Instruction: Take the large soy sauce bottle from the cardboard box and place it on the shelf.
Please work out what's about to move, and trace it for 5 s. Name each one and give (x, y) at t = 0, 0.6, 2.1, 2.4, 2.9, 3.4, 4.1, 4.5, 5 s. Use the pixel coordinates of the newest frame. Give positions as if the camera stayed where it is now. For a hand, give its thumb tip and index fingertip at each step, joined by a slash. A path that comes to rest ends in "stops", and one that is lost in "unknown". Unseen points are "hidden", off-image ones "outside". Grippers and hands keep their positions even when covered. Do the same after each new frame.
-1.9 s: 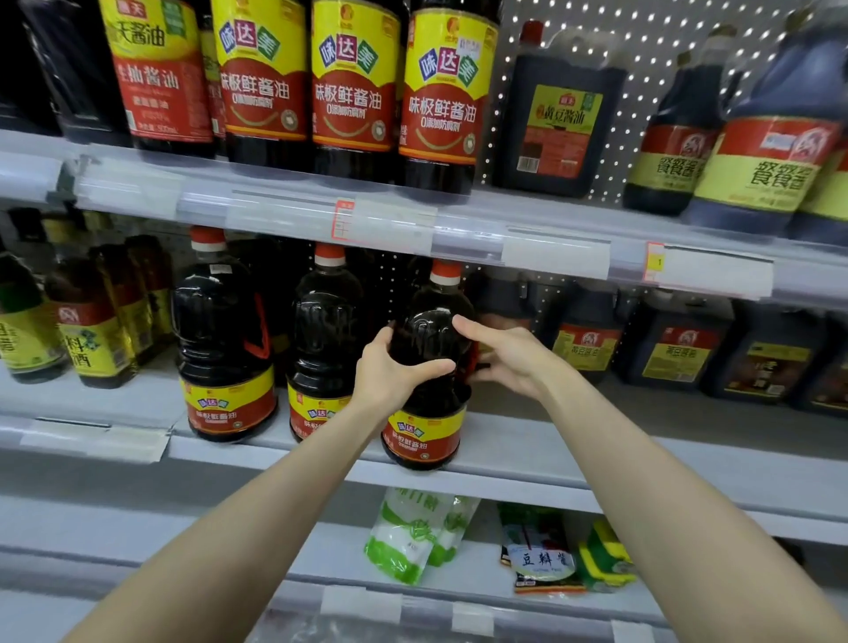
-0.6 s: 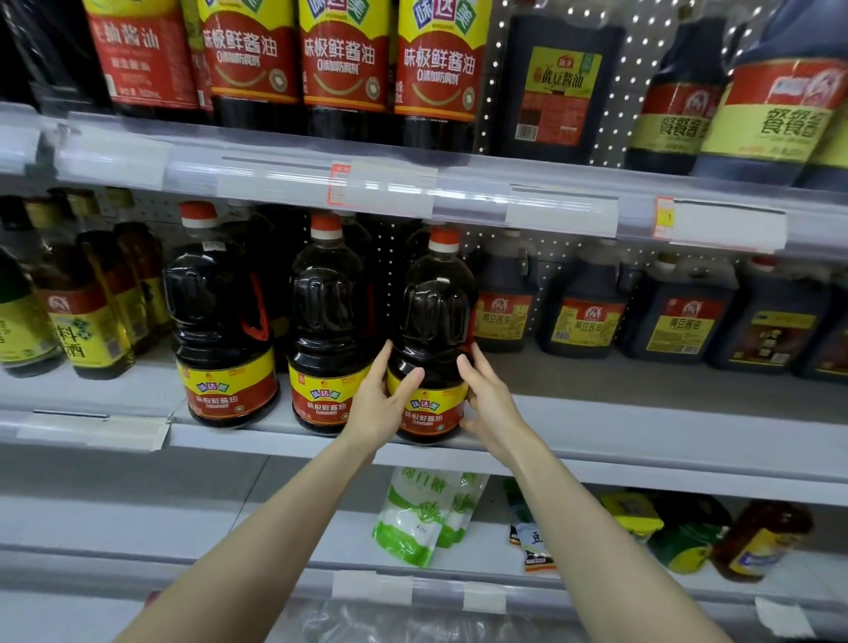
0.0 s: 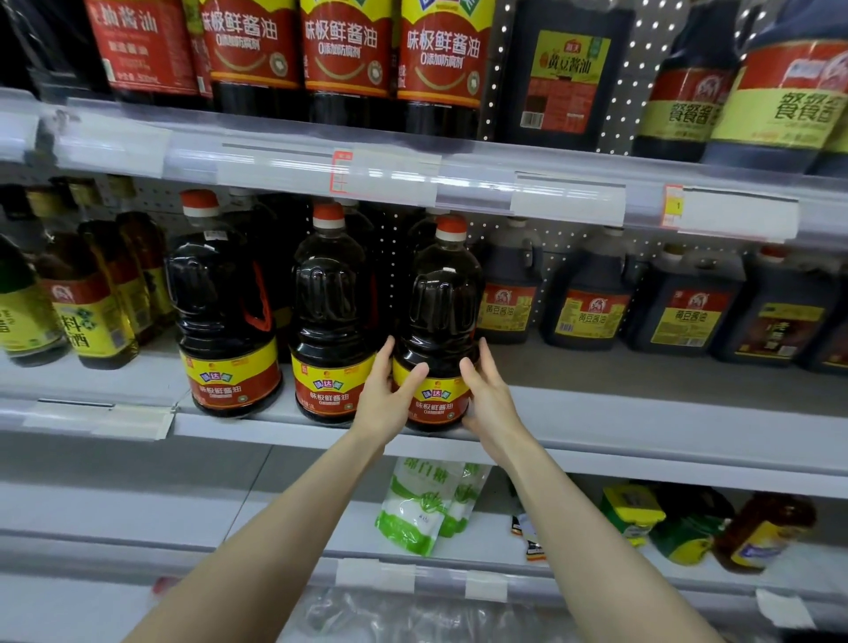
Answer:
large round soy sauce bottle with red cap: (439, 326) (440, 325) (435, 320) (436, 321) (435, 319) (433, 319) (434, 316) (431, 317) (399, 336)
left hand: (424, 363)/(391, 331) (421, 365)/(407, 338) (423, 392)/(410, 356) (422, 392)/(410, 356) (419, 391)/(405, 352) (418, 391)/(402, 352) (418, 392)/(405, 352) (418, 392)/(408, 354) (447, 534)/(434, 514)
right hand: (456, 358)/(476, 334) (454, 361)/(475, 334) (451, 364)/(456, 349) (452, 362)/(456, 346) (450, 362)/(452, 348) (449, 363)/(452, 350) (447, 362)/(451, 349) (449, 363)/(460, 350) (520, 519)/(518, 521)

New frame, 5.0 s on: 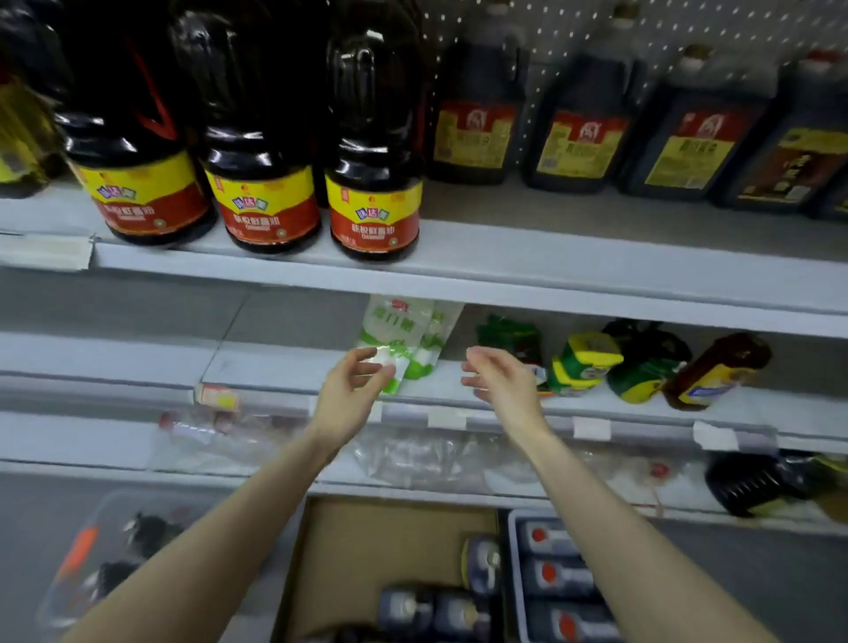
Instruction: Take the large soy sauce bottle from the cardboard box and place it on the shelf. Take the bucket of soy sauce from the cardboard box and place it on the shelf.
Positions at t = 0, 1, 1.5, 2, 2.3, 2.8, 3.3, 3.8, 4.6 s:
sloped soy sauce jug with gold cap: (482, 563) (482, 563) (485, 559) (507, 537) (559, 505) (692, 316) (618, 212) (543, 176) (524, 176)
left hand: (392, 364)/(382, 349) (437, 567)/(434, 568) (449, 556)/(447, 558) (468, 529)/(464, 527) (534, 516)/(506, 465) (633, 350)/(601, 240) (600, 249)/(543, 157) (529, 204)/(496, 138) (492, 198)/(475, 169)
right hand: (467, 352)/(465, 354) (487, 573)/(485, 591) (489, 551)/(483, 575) (513, 510)/(513, 538) (562, 445)/(579, 489) (760, 112)/(824, 207) (684, 15)/(638, 96) (568, 61)/(560, 81) (548, 163)/(568, 149)

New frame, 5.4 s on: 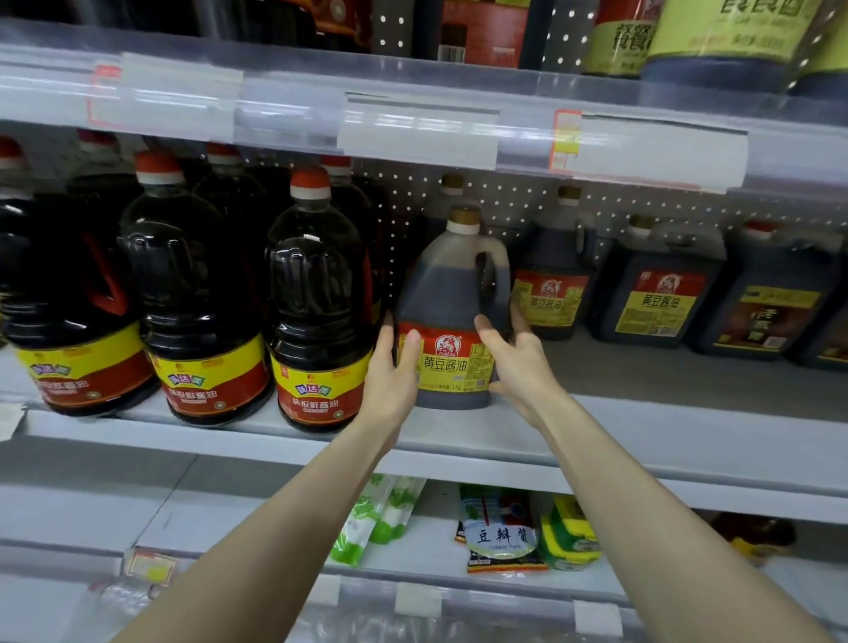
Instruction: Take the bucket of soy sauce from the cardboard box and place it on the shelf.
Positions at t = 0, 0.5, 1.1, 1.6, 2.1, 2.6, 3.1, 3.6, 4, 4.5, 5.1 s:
sloped soy sauce jug with gold cap: (452, 314) (451, 305) (450, 293) stops
left hand: (414, 329)/(399, 313) (412, 317)/(389, 288) (413, 301)/(389, 276) (414, 296)/(389, 271) (413, 294)/(391, 270) (433, 332)/(425, 318) (457, 512)/(447, 482) outside outside outside outside
right hand: (476, 317)/(501, 296) (489, 302)/(498, 292) (489, 289)/(501, 279) (487, 283)/(500, 275) (485, 281)/(500, 273) (491, 313)/(501, 301) (520, 491)/(518, 480) outside outside outside outside

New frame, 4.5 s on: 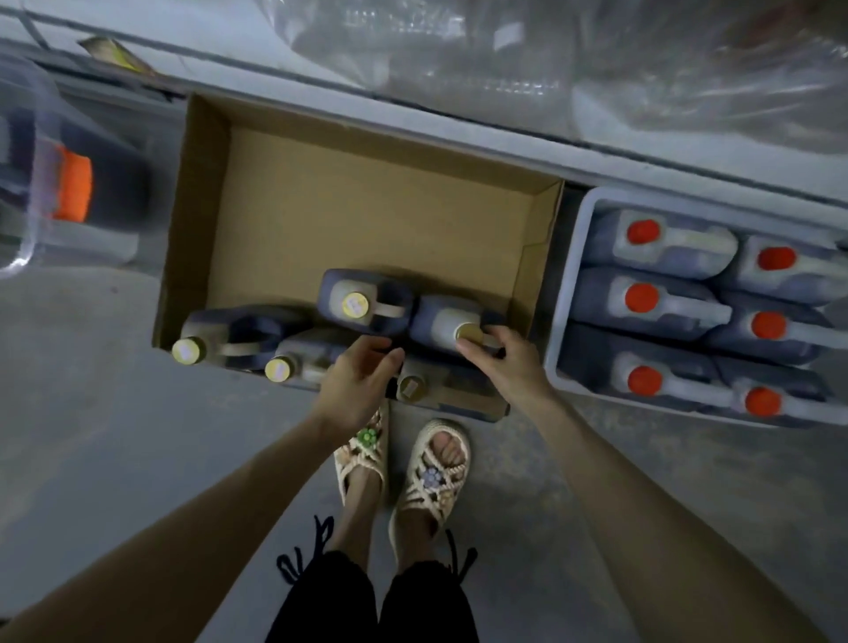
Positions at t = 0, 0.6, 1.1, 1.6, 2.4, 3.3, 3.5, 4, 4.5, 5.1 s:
sloped soy sauce jug with gold cap: (454, 327) (474, 323) hidden hidden hidden hidden hidden hidden hidden hidden
left hand: (397, 346)/(390, 339) (379, 339)/(376, 334) (786, 231)/(542, 80) unknown
right hand: (458, 339)/(472, 335) (481, 314)/(490, 329) outside unknown

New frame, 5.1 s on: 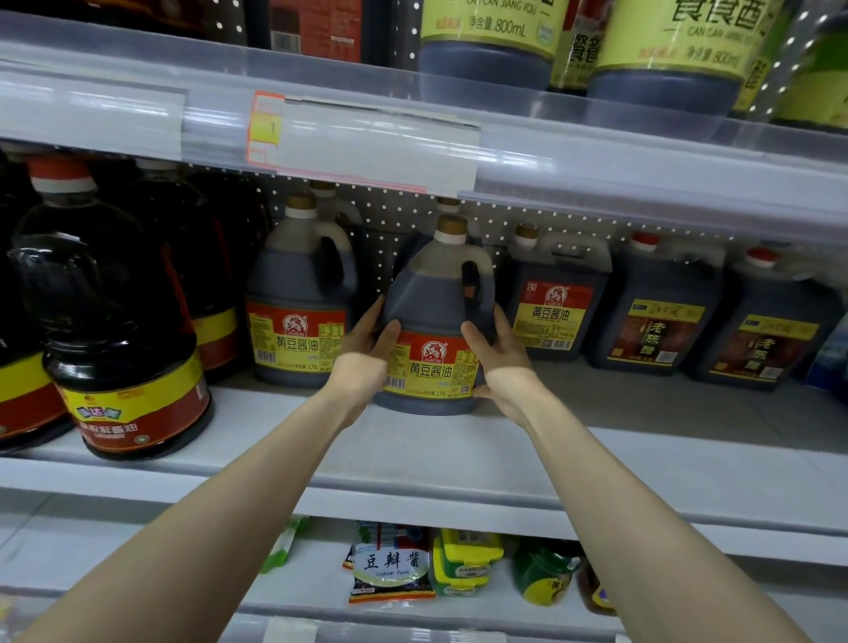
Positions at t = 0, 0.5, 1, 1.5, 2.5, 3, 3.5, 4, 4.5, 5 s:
left hand: (395, 319)/(382, 294) (396, 309)/(382, 285) (396, 303)/(382, 282) (397, 303)/(383, 283) (398, 303)/(384, 282) (398, 302)/(384, 280) (396, 336)/(389, 317) (398, 455)/(384, 413) outside outside
right hand: (464, 320)/(495, 302) (461, 312)/(492, 295) (462, 310)/(491, 292) (461, 309)/(488, 290) (461, 308)/(490, 290) (461, 308)/(489, 289) (472, 336)/(490, 315) (466, 437)/(477, 414) outside outside

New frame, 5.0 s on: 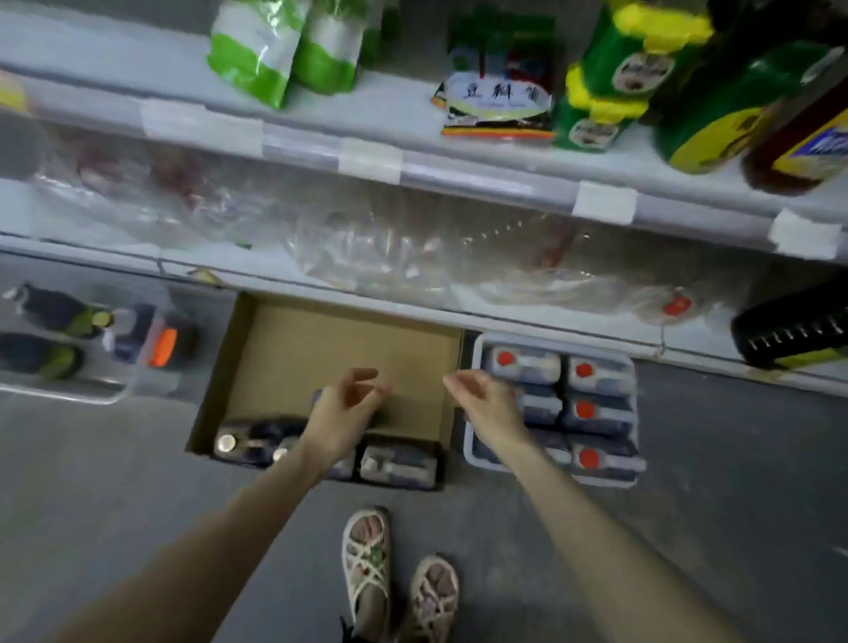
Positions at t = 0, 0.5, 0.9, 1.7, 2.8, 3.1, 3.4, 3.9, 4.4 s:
square soy sauce jug with gold cap: (399, 465) (399, 465) (399, 465) (427, 440) hidden hidden hidden hidden hidden
left hand: (384, 383)/(379, 376) (357, 458)/(355, 454) (354, 468)/(352, 465) (398, 458)/(376, 422) unknown
right hand: (444, 376)/(445, 378) (400, 456)/(406, 453) (394, 466)/(399, 463) (426, 431)/(434, 439) unknown

